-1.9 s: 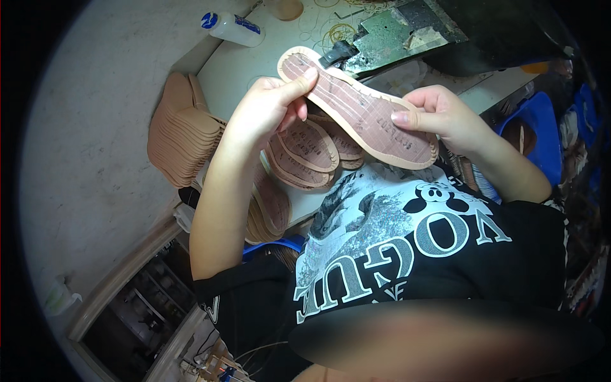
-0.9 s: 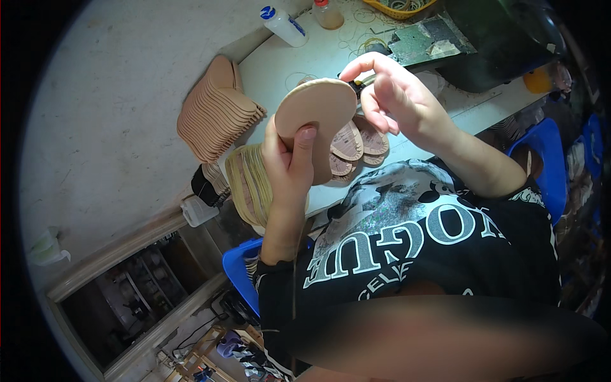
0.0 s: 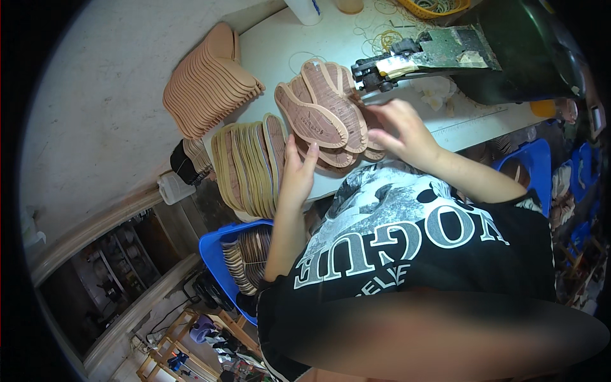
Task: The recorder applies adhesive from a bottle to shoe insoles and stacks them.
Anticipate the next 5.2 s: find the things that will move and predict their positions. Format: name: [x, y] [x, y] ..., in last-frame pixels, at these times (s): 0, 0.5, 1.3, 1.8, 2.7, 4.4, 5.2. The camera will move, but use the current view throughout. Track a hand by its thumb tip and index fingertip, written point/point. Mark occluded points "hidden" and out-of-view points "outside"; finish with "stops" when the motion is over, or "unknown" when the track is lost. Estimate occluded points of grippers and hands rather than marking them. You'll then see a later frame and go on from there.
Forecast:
pink insole with tan edging: [311, 117] [277, 97] [279, 73] [280, 69] [302, 97] [313, 115] [313, 115]
pile of tan-edged pink insoles: [332, 124] [303, 126] [289, 112] [289, 108] [324, 120] [335, 128] [335, 128]
left hand: [311, 141]/[295, 133] [265, 109]/[255, 98] [261, 77]/[270, 79] [261, 74]/[271, 76] [295, 117]/[284, 92] [282, 172]/[256, 156] [281, 166]/[255, 157]
right hand: [369, 138]/[367, 109] [336, 96]/[329, 119] [332, 72]/[323, 97] [338, 64]/[318, 86] [356, 112]/[352, 129] unknown

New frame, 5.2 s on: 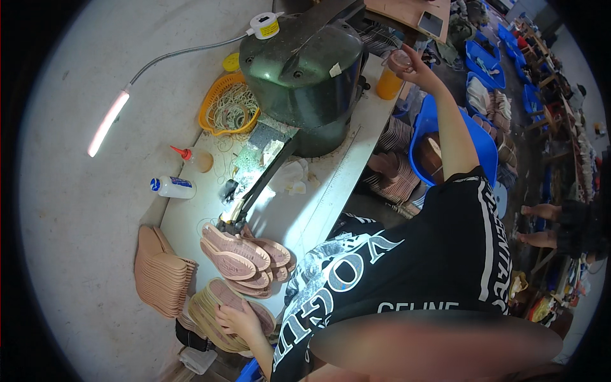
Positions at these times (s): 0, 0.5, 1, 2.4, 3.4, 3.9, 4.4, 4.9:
clear drink bottle with pink flip lid: [392, 75] [392, 76] [419, 108] [364, 277] [352, 274] stops
left hand: [244, 303]/[224, 307] [242, 302]/[225, 307] [241, 292]/[215, 284] [336, 296]/[320, 253] [210, 301]/[201, 304] stops
right hand: [395, 74]/[400, 47] [387, 68]/[402, 53] [442, 97]/[437, 58] [340, 290]/[299, 260] [323, 289]/[286, 269] stops

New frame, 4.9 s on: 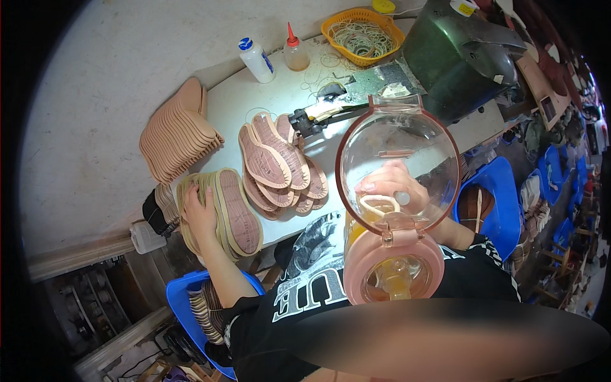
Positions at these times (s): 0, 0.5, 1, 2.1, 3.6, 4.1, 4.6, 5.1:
clear drink bottle with pink flip lid: [389, 248] [388, 249] [389, 248] [390, 252] [404, 276] [409, 189] [436, 184] [499, 203]
left hand: [208, 189]/[196, 187] [208, 189]/[196, 187] [208, 189]/[196, 187] [208, 190]/[195, 186] [388, 253]/[404, 212] [406, 232]/[411, 156] [436, 218]/[438, 149] [459, 222]/[466, 168]
right hand: [365, 238]/[360, 192] [364, 238]/[360, 193] [367, 241]/[360, 192] [366, 240]/[361, 193] [547, 216]/[411, 121] [545, 290]/[460, 74] [443, 197]/[468, 135] [480, 207]/[500, 166]

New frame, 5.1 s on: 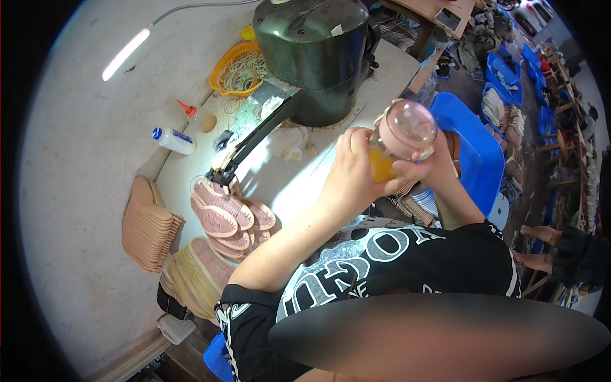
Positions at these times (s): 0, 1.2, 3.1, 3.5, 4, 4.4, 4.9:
clear drink bottle with pink flip lid: [397, 142] outside outside stops
pink insole with yellowish edging: [214, 266] [214, 266] [228, 201] [223, 190] [223, 180] [241, 170] [242, 167]
left hand: [396, 181]/[368, 129] [202, 292]/[182, 291] [195, 198]/[198, 188] [205, 185]/[202, 175] [202, 162]/[199, 159] [215, 149]/[215, 153] [216, 145]/[217, 151]
right hand: [399, 156]/[401, 104] outside [223, 201]/[223, 203] [222, 189]/[222, 201] [235, 195]/[236, 199] [243, 175]/[239, 177] [246, 190]/[242, 193]

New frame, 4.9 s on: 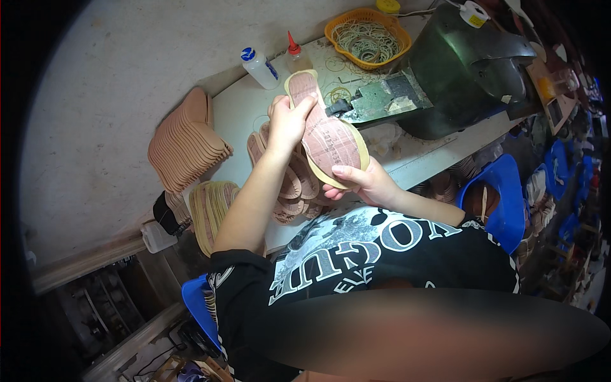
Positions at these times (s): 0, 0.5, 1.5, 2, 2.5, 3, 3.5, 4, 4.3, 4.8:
pink insole with yellowish edging: [325, 132] [315, 137] [291, 139] [320, 155] [330, 152] [323, 143] [315, 142] [294, 167] [289, 177] [301, 175]
left hand: [311, 97]/[304, 101] [312, 137]/[310, 114] [303, 128]/[294, 130] [324, 131]/[316, 155] [324, 138]/[319, 151] [305, 108]/[290, 131] [315, 131]/[315, 111] [322, 134]/[307, 141] [323, 133]/[314, 144] [321, 126]/[313, 140]
right hand: [337, 170]/[325, 165] [324, 146]/[313, 149] [325, 130]/[307, 141] [332, 171]/[325, 159] [354, 147]/[342, 148] [344, 176]/[338, 187] [328, 140]/[316, 154] [333, 134]/[318, 149] [332, 125]/[318, 137] [330, 125]/[319, 135]

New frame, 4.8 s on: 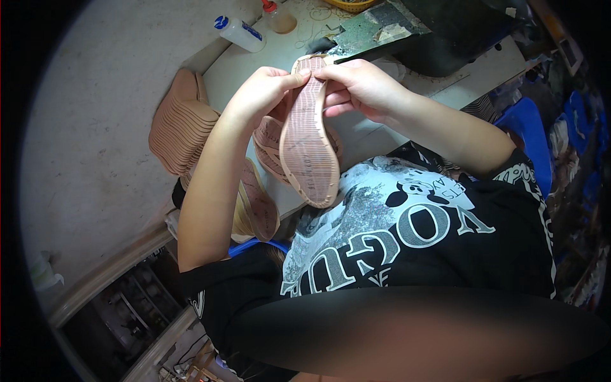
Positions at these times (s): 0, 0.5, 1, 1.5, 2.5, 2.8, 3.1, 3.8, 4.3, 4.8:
pink insole with yellowish edging: [308, 134] [321, 127] [338, 98] [286, 115] [298, 123] [303, 119] [306, 117] [258, 125] [271, 91] [278, 81]
left hand: [308, 74]/[303, 90] [307, 64]/[302, 88] [301, 60]/[285, 91] [252, 79]/[271, 76] [315, 122]/[294, 86] [323, 132]/[288, 82] [331, 124]/[287, 80] [194, 112]/[226, 100] [206, 116]/[238, 94] [218, 129]/[245, 101]
right hand: [315, 69]/[307, 83] [314, 72]/[308, 84] [366, 103]/[355, 108] [320, 134]/[310, 131] [320, 122]/[317, 111] [319, 117]/[311, 112] [324, 114]/[318, 115] [321, 155]/[289, 111] [316, 87]/[294, 73] [325, 45]/[310, 58]

